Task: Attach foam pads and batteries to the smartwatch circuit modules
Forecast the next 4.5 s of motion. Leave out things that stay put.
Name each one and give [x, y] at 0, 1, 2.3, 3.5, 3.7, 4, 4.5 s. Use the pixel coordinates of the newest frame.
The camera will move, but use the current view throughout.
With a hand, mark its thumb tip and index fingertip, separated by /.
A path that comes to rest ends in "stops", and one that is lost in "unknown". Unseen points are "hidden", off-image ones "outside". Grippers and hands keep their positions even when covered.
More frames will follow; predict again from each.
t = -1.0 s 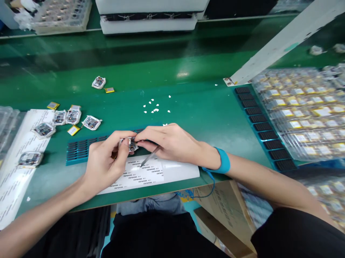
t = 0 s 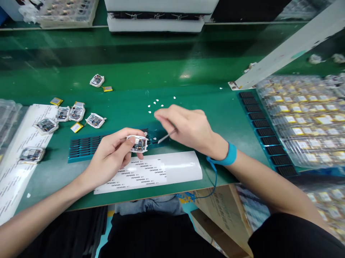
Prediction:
white smartwatch module with battery: [138, 143] [136, 141] [139, 156] [150, 164] [152, 163] [151, 161] [142, 152]
metal tweezers: [167, 135] [155, 162] [160, 157] [173, 132] [170, 133] [172, 132] [182, 116]
left hand: [162, 135]/[168, 136] [157, 138]/[159, 134] [167, 156]/[165, 149] [172, 168]/[179, 164] [173, 166]/[180, 163] [173, 166]/[180, 163] [168, 153]/[171, 149]
right hand: [188, 114]/[179, 115] [178, 138]/[167, 134] [168, 153]/[173, 155] [175, 133]/[183, 149] [174, 134]/[183, 150] [179, 137]/[185, 147] [197, 100]/[189, 124]

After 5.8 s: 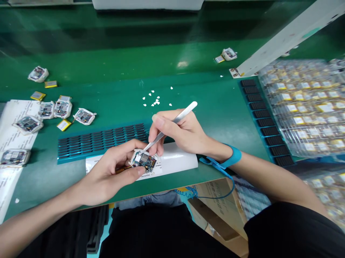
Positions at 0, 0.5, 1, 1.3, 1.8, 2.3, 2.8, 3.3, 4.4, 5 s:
white smartwatch module with battery: [143, 161] [144, 160] [145, 161] [145, 162] [144, 162] [145, 164] [147, 165] [148, 165] [147, 153] [143, 155]
metal tweezers: [170, 126] [170, 126] [170, 126] [169, 128] [169, 127] [169, 128] [168, 129] [186, 111] [168, 133] [168, 119]
left hand: [171, 163]/[176, 158] [171, 164]/[175, 158] [171, 164]/[175, 157] [171, 165]/[176, 158] [171, 166]/[175, 159] [168, 162]/[174, 161] [169, 157]/[176, 160] [166, 160]/[178, 150] [168, 150]/[172, 146] [166, 157]/[174, 152]
right hand: [173, 117]/[175, 138] [173, 120]/[175, 138] [173, 120]/[176, 139] [173, 122]/[175, 140] [174, 121]/[175, 139] [173, 123]/[174, 141] [174, 125]/[175, 143] [184, 111]/[186, 123] [177, 138]/[182, 137] [180, 131]/[180, 131]

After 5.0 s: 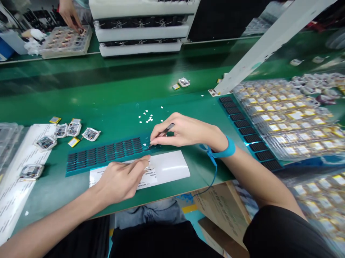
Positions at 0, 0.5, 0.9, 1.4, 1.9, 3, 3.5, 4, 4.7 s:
metal tweezers: [164, 133] [166, 133] [170, 140] [171, 135] [166, 132] [164, 129] [166, 129] [173, 127] [165, 132]
left hand: [164, 167]/[171, 162] [163, 161]/[169, 152] [163, 159]/[169, 154] [164, 160]/[170, 153] [164, 160]/[170, 151] [163, 163]/[169, 157] [164, 162]/[170, 155] stops
right hand: [174, 142]/[175, 143] [178, 140]/[176, 143] [178, 146]/[175, 150] [181, 141]/[176, 143] [180, 139]/[178, 143] [178, 137]/[176, 142] [177, 138]/[174, 140] [180, 138]/[175, 140] [177, 143]/[171, 143]

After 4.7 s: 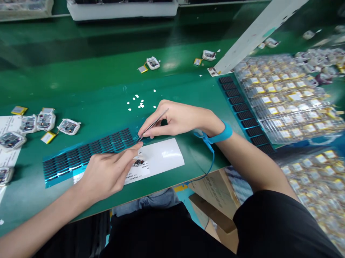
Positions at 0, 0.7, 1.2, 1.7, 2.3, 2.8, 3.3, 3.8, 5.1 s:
white smartwatch module with battery: [137, 162] [137, 159] [137, 161] [134, 153] [125, 156] [76, 118] [95, 135] [103, 139] hidden
metal tweezers: [154, 123] [161, 131] [152, 130] [151, 123] [155, 113] [167, 110] [154, 168] [153, 170] [141, 152]
blue sheet of black foam pads: [94, 151] [94, 151] [94, 151] [94, 151] [91, 155] [96, 159] stops
small black foam pad: hidden hidden hidden hidden hidden [112, 117] [106, 143] hidden hidden
left hand: [155, 157]/[163, 146] [155, 156]/[162, 146] [155, 158]/[161, 149] [150, 150]/[154, 148] [144, 154]/[152, 151] [103, 117]/[109, 120] [128, 128]/[122, 133] [133, 133]/[126, 137] unknown
right hand: [168, 135]/[162, 135] [168, 136]/[162, 138] [163, 135]/[161, 139] [166, 132]/[168, 136] [166, 124]/[176, 134] [169, 110]/[154, 109] [155, 155]/[146, 152] [152, 157]/[145, 153] [148, 154]/[130, 147]

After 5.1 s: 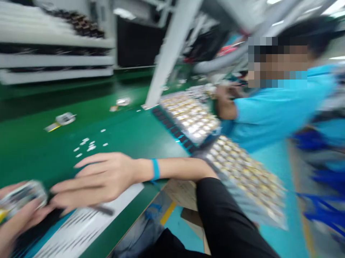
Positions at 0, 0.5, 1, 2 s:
white smartwatch module with battery: [65, 119] [65, 119] [65, 119] [50, 194]
metal tweezers: [92, 206] [92, 201] [92, 197] [85, 180]

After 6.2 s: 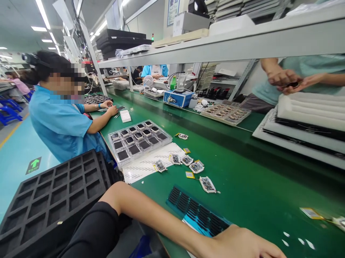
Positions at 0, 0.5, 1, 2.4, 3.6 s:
white smartwatch module with battery: hidden outside [254, 235] [273, 241] [253, 252]
metal tweezers: hidden hidden hidden [301, 248] outside
left hand: outside outside outside/[305, 253] outside outside

